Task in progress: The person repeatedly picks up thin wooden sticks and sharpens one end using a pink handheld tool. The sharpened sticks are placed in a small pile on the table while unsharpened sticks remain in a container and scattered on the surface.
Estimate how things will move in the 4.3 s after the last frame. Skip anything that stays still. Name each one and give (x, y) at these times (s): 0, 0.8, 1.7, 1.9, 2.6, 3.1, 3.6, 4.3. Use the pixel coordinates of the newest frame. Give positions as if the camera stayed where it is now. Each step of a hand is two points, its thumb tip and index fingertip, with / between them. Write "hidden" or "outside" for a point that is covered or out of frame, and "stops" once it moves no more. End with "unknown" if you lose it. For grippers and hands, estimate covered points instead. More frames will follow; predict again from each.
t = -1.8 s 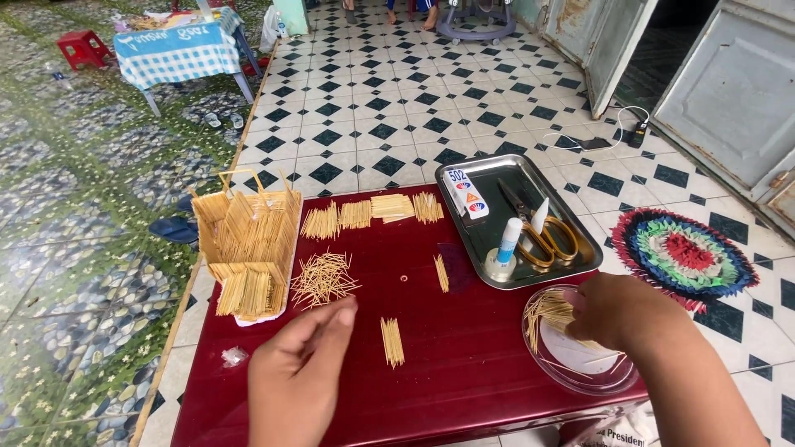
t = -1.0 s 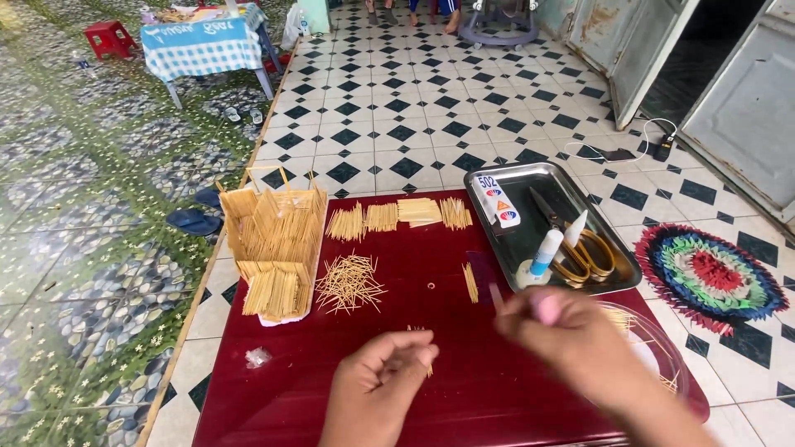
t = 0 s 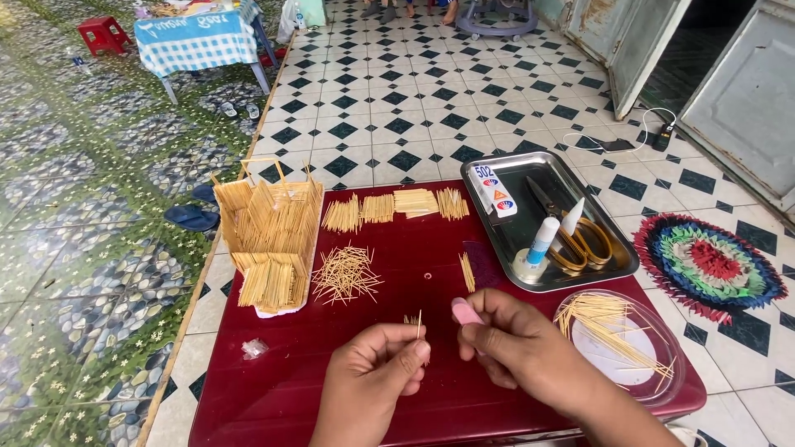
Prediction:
pink handheld file: (467, 315) (448, 340) (470, 307) (460, 328) (453, 339) (465, 316) (463, 335) (466, 338)
thin wooden stick: (419, 330) (432, 337) (432, 345) (434, 351) (433, 353) (431, 348) (429, 349) (422, 353)
left hand: (425, 350)/(429, 333) (431, 361)/(437, 365) (426, 359)/(439, 365) (427, 353)/(431, 366) (441, 368)/(442, 369) (431, 362)/(441, 364) (428, 361)/(440, 371) (426, 352)/(437, 353)
right hand: (465, 326)/(455, 329) (443, 349)/(451, 369) (467, 317)/(458, 327) (451, 336)/(440, 346) (448, 347)/(450, 361) (454, 329)/(458, 346) (456, 341)/(463, 357) (436, 387)/(434, 306)

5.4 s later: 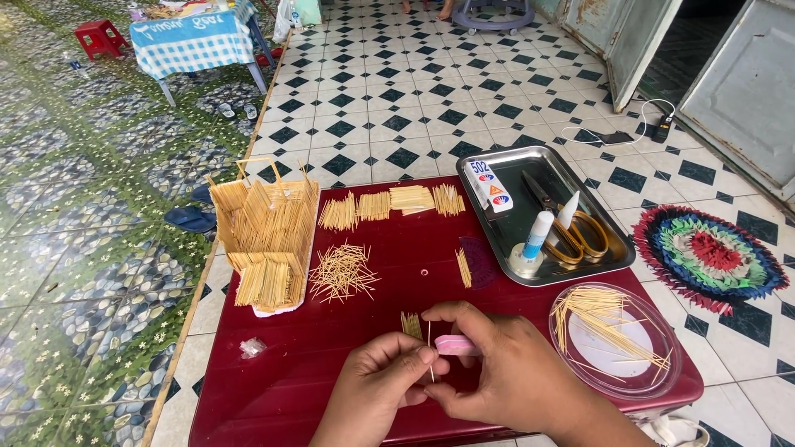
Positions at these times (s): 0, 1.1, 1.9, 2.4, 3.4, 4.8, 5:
pink handheld file: (456, 345) (462, 350) (593, 289) (600, 299) (525, 285) (442, 337) (440, 344)
left hand: (431, 350)/(437, 361) (405, 345)/(417, 350) (363, 319)/(379, 303) (372, 323)/(389, 309) (401, 334)/(418, 327) (423, 348)/(431, 345) (437, 361)/(440, 359)
right hand: (432, 391)/(424, 320) (441, 354)/(441, 343) (581, 290)/(601, 314) (588, 305)/(612, 322) (509, 303)/(512, 317) (441, 346)/(432, 351) (439, 351)/(443, 365)

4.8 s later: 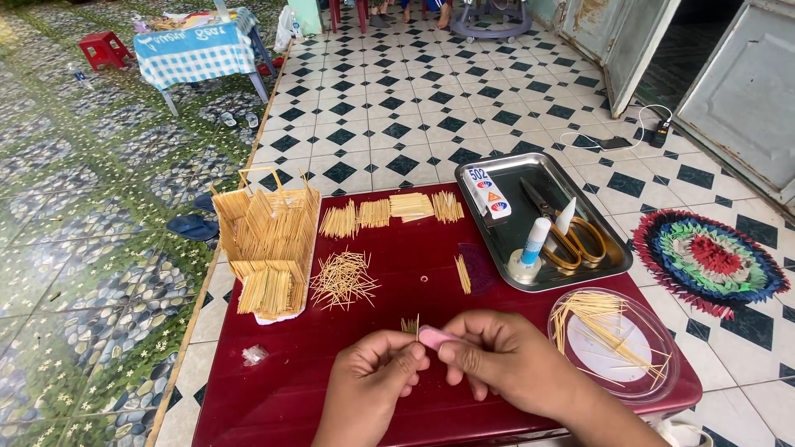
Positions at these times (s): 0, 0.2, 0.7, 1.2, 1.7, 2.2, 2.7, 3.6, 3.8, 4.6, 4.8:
pink handheld file: (441, 339) (439, 346) (446, 346) (456, 317) (446, 322) (438, 344) (448, 316) (450, 310) (436, 350) (460, 343) (459, 347)
thin wooden stick: (417, 334) (433, 338) (431, 339) (429, 346) (432, 348) (409, 334) (433, 342) (429, 345) (431, 341) (432, 348) (433, 351)
left hand: (423, 351)/(431, 348) (436, 363)/(440, 361) (431, 361)/(435, 362) (427, 361)/(437, 367) (427, 360)/(433, 369) (419, 351)/(428, 356) (433, 361)/(437, 369) (425, 359)/(438, 370) (426, 358)/(438, 371) (428, 356)/(444, 360) (431, 356)/(444, 361)
right hand: (440, 348)/(431, 353) (439, 353)/(442, 367) (443, 350)/(449, 363) (443, 330)/(464, 354) (449, 325)/(440, 340) (442, 342)/(443, 366) (447, 324)/(463, 349) (452, 318)/(460, 340) (441, 348)/(440, 365) (428, 392)/(428, 314) (435, 392)/(427, 320)

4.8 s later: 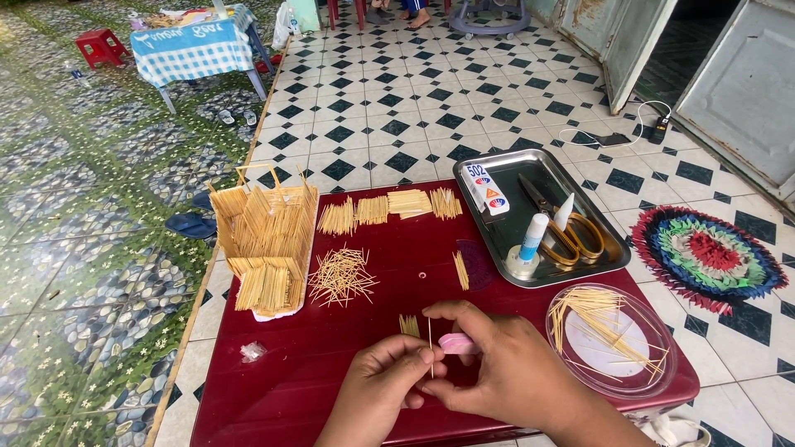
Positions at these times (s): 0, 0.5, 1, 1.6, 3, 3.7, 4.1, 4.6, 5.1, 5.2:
pink handheld file: (457, 343) (455, 347) (459, 348) (469, 345) (591, 298) (597, 269) (481, 308) (460, 316) (445, 319) (457, 304)
thin wooden stick: hidden hidden hidden hidden hidden hidden (450, 330) (424, 328) (430, 342) (429, 337)
left hand: (429, 352)/(442, 357) (431, 352)/(433, 364) (414, 346)/(420, 355) (338, 298)/(343, 287) (368, 319)/(383, 306) (370, 319)/(386, 307) (432, 352)/(435, 344) (427, 353)/(432, 342) (432, 359)/(432, 363) (431, 359)/(433, 363)
right hand: (433, 388)/(425, 316) (432, 392)/(429, 324) (431, 378)/(430, 326) (447, 350)/(444, 338) (582, 307)/(609, 327) (581, 278)/(589, 284) (452, 322)/(451, 326) (457, 319)/(450, 338) (445, 330)/(445, 345) (451, 311)/(456, 333)

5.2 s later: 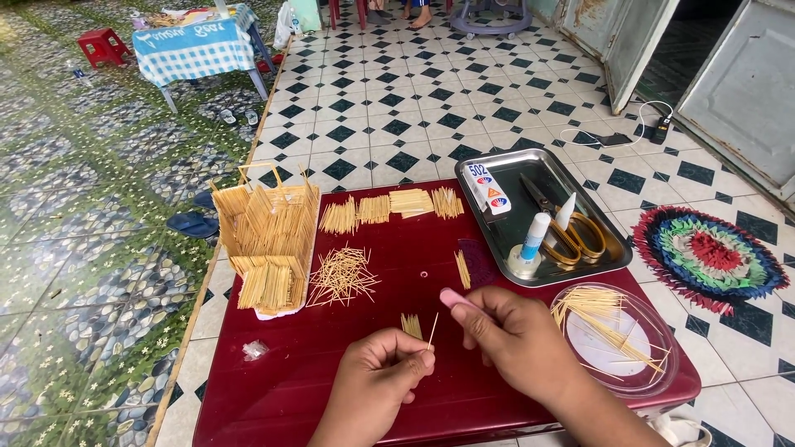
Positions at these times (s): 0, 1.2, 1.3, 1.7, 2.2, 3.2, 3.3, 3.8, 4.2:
pink handheld file: (458, 302) (471, 298) (462, 310) (439, 343) (447, 345) (463, 308) (472, 312) (456, 347) (455, 348)
thin wooden stick: (431, 335) (434, 342) (431, 339) (406, 329) (431, 347) (428, 354) stops
left hand: (433, 356)/(435, 360) (426, 356)/(431, 365) (423, 352)/(426, 363) (421, 339)/(424, 348) (437, 359)/(437, 359) stops
right hand: (453, 309)/(457, 331) (464, 307)/(456, 316) (457, 319)/(447, 316) (432, 353)/(434, 366) (437, 350)/(441, 367) (451, 317)/(456, 330) (462, 318)/(461, 322) (431, 402)/(422, 314) (434, 395)/(424, 326)

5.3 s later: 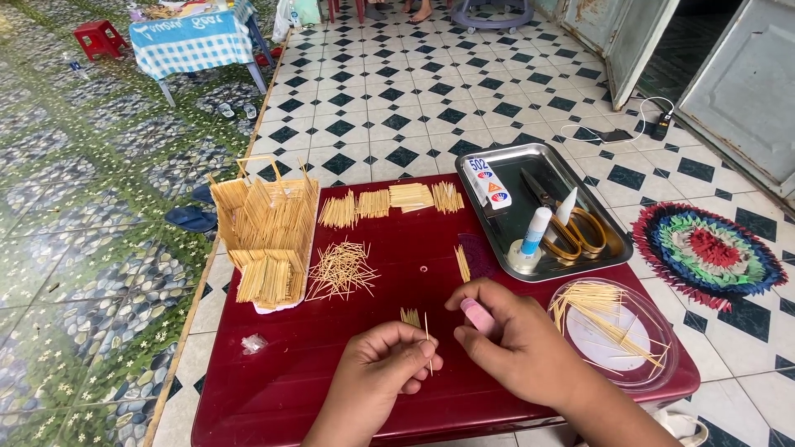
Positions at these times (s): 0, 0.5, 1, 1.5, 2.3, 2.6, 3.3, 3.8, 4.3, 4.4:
pink handheld file: (477, 315) (475, 319) (489, 316) (466, 276) (456, 288) (458, 291) (471, 285) (459, 297) (446, 309) (433, 306)
thin wooden stick: (429, 343) (434, 336) (438, 316) (443, 289) (448, 260) (447, 262) stops
left hand: (432, 346)/(438, 348) (435, 350)/(439, 350) (428, 339)/(423, 312) (408, 324)/(413, 311) (407, 326)/(418, 316) (406, 326)/(417, 316) (407, 327)/(418, 316) (396, 321)/(407, 311) stops
right hand: (458, 334)/(450, 316) (451, 335)/(442, 319) (463, 320)/(468, 326) (459, 272)/(484, 281) (454, 292)/(451, 268) (455, 297)/(456, 273) (473, 296)/(476, 289) (591, 320)/(608, 311) (455, 316)/(436, 275) (442, 314)/(427, 272)

